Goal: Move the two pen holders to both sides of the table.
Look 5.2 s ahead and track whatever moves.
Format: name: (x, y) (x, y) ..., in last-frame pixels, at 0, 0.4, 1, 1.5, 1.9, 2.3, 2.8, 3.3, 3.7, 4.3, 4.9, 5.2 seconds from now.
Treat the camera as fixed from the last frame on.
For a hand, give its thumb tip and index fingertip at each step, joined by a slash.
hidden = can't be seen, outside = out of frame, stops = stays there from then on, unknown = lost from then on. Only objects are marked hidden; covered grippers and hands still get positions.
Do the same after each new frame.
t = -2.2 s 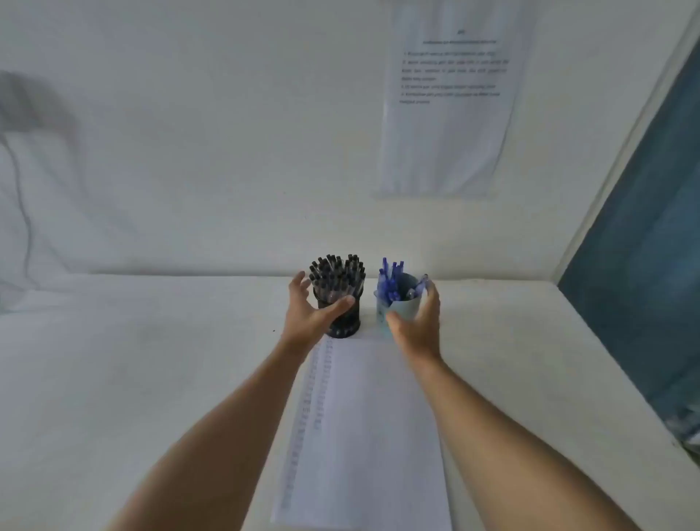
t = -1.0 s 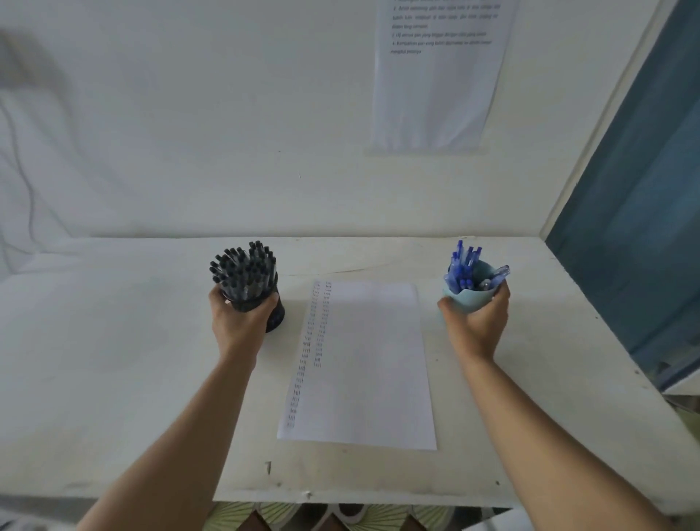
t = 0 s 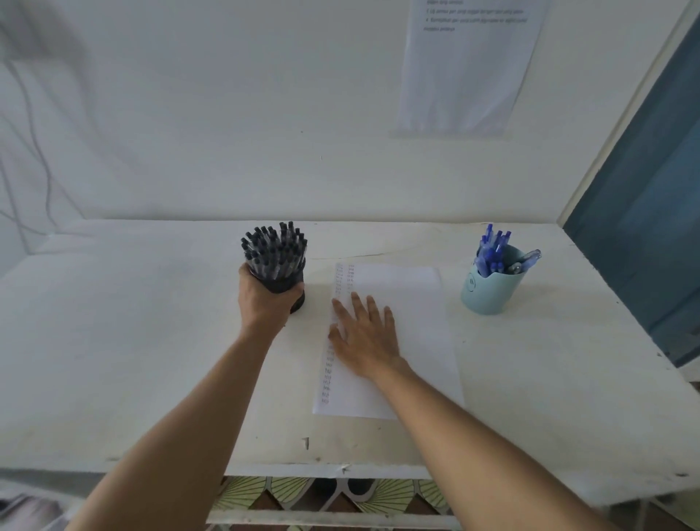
black mesh pen holder: (281, 285) (200, 286) (180, 292) (150, 301) (121, 304) (122, 292) (186, 264) (313, 242) (345, 226) (348, 232) stops
bunch of black pens: (275, 252) (242, 281) (233, 304) (221, 311) (218, 317) stops
left hand: (301, 284)/(260, 263) (233, 307)/(218, 263) (180, 321)/(202, 274) (152, 331)/(172, 283) (124, 341)/(143, 286) (138, 326)/(108, 272) (206, 289)/(151, 252) (330, 251)/(291, 223) (359, 235)/(324, 216) (358, 251)/(322, 233) (411, 302)/(398, 276) (411, 303)/(398, 276)
right hand: (333, 324)/(338, 295) (333, 320)/(339, 293) (333, 319)/(338, 293) (334, 320)/(338, 293) (334, 319)/(337, 293) (334, 320)/(338, 294) (333, 316)/(337, 293) (390, 302)/(395, 277) (391, 306)/(395, 278) (396, 302)/(397, 278) (501, 300)/(522, 292) (469, 283)/(503, 263)

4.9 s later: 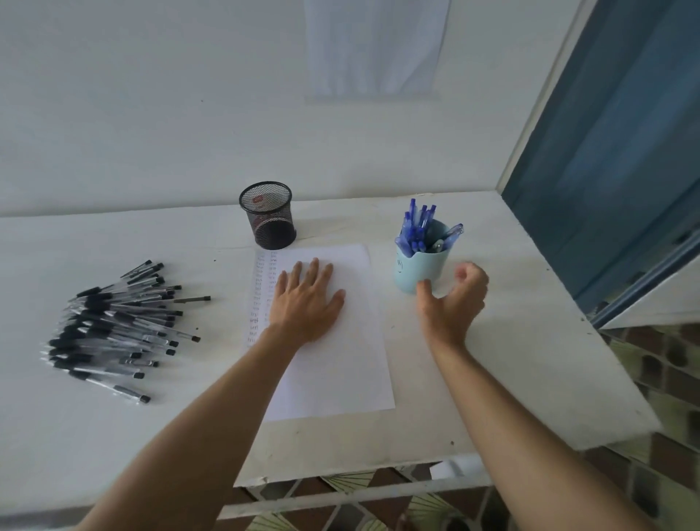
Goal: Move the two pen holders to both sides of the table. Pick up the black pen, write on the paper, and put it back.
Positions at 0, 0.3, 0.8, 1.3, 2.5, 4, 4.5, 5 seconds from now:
light blue pen holder: (420, 262) (423, 256) (469, 269) (463, 283) (570, 310) (339, 212) stops
bunch of blue pens: (421, 230) (422, 229) (438, 273) (422, 295) (437, 302) stops
left hand: (340, 289)/(327, 260) (339, 289)/(328, 261) (339, 289)/(328, 262) (340, 290)/(328, 262) (324, 291)/(313, 264) (286, 285)/(269, 264) (232, 285)/(240, 274) (193, 298)/(195, 291)
right hand: (425, 281)/(450, 269) (395, 264)/(431, 240) (458, 296)/(461, 249) (476, 309)/(450, 262) (544, 345)/(563, 280) (322, 226)/(360, 197) (325, 264)/(324, 245) (264, 318)/(269, 286)

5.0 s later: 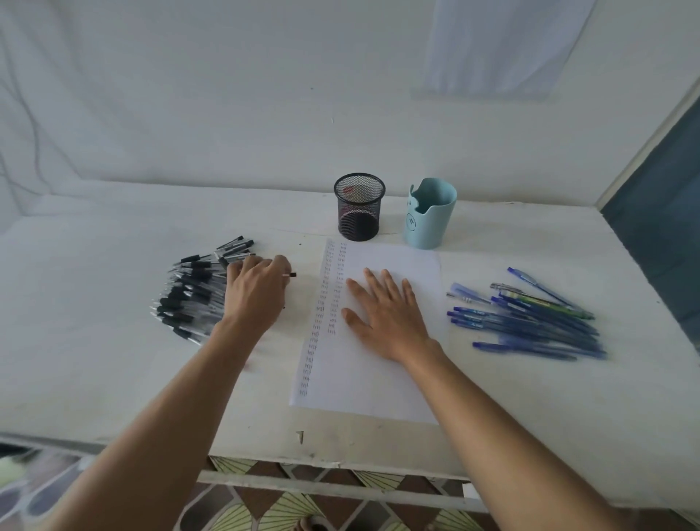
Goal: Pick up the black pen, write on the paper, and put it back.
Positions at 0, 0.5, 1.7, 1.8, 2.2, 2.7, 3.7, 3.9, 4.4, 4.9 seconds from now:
black pen with clear barrel: (273, 275) (291, 270) (289, 308) (280, 302) (298, 299) (301, 298) (306, 299) (307, 298) (302, 282) (315, 259)
left hand: (282, 278)/(284, 272) (330, 266)/(309, 276) (325, 299)/(319, 305) (316, 310)/(307, 314) (314, 314)/(312, 314) (314, 314)/(309, 313) (315, 315)/(310, 316) (316, 315)/(316, 317) (300, 259)/(309, 266) (324, 247)/(326, 251)
right hand: (347, 307)/(352, 277) (361, 301)/(359, 275) (367, 322)/(368, 290) (368, 321)/(367, 290) (368, 322)/(367, 290) (368, 322)/(368, 290) (368, 322)/(368, 290) (368, 322)/(367, 291) (367, 322)/(368, 290) (362, 323)/(372, 283)

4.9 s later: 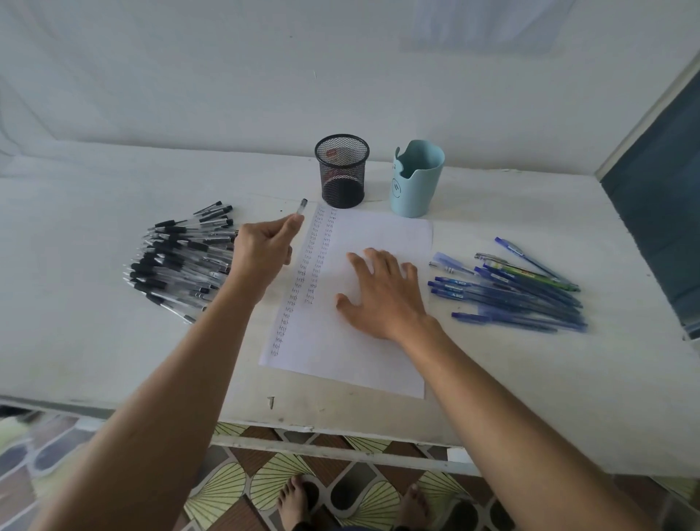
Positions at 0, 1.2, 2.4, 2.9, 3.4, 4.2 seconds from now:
black pen with clear barrel: (290, 224) (307, 184) stops
black pen with clear barrel: hidden hidden (289, 241) (274, 269) (264, 265) (270, 266)
left hand: (299, 212)/(303, 217) (282, 201)/(277, 208) (310, 227)/(320, 219) (312, 265)/(304, 263) (288, 283)/(272, 283) (287, 284)/(279, 283)
right hand: (340, 292)/(352, 251) (349, 269)/(361, 239) (351, 287)/(359, 249) stops

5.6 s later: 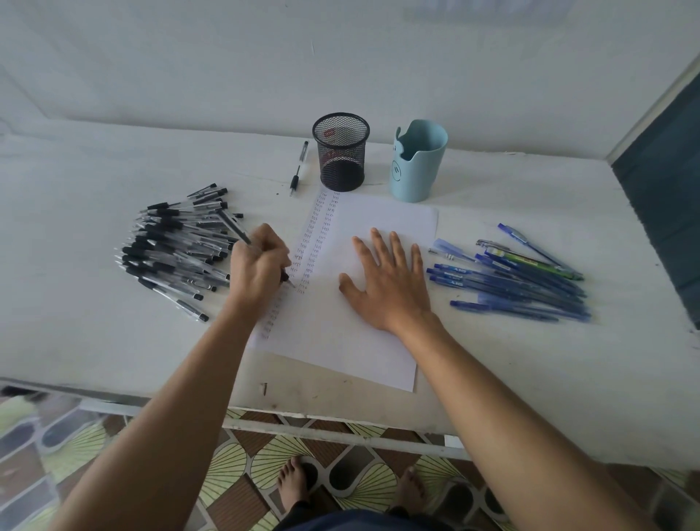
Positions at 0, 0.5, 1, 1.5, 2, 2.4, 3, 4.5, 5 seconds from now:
black pen with clear barrel: (252, 245) (276, 236) (280, 175) (295, 159) (307, 169) stops
black pen with clear barrel: hidden hidden hidden hidden hidden hidden (215, 201) (258, 256) (257, 255)
left hand: (282, 262)/(283, 254) (285, 206)/(291, 215) (276, 181)/(277, 197) (292, 162)/(288, 179) (238, 182)/(255, 176) (210, 216)/(223, 202) (216, 204)/(226, 193) (305, 253)/(291, 254) (280, 277)/(269, 270)

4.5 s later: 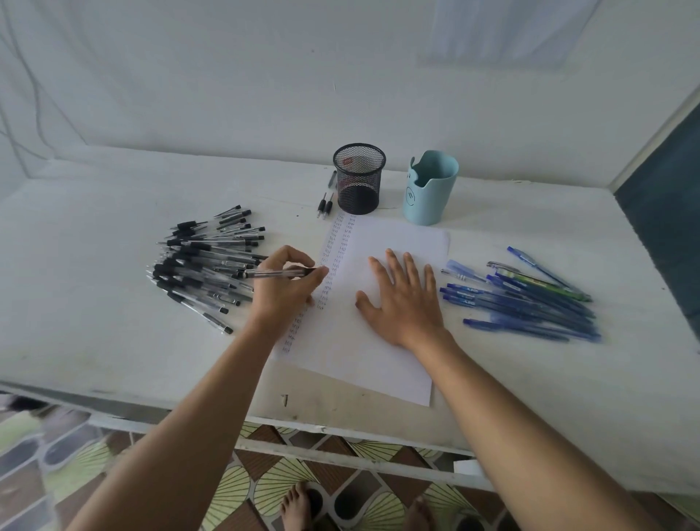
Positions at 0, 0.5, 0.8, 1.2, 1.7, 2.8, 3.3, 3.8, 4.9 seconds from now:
black pen with clear barrel: (281, 273) (280, 272) (285, 273) (284, 273) (288, 275) (285, 257) (298, 229) (304, 193) (319, 193)
left hand: (325, 271)/(312, 272) (301, 293)/(291, 287) (298, 294)/(289, 291) (298, 294)/(290, 287) (301, 294)/(291, 291) (290, 233)/(300, 244) (296, 210)/(318, 220) (295, 211)/(313, 207) (264, 239)/(264, 232)

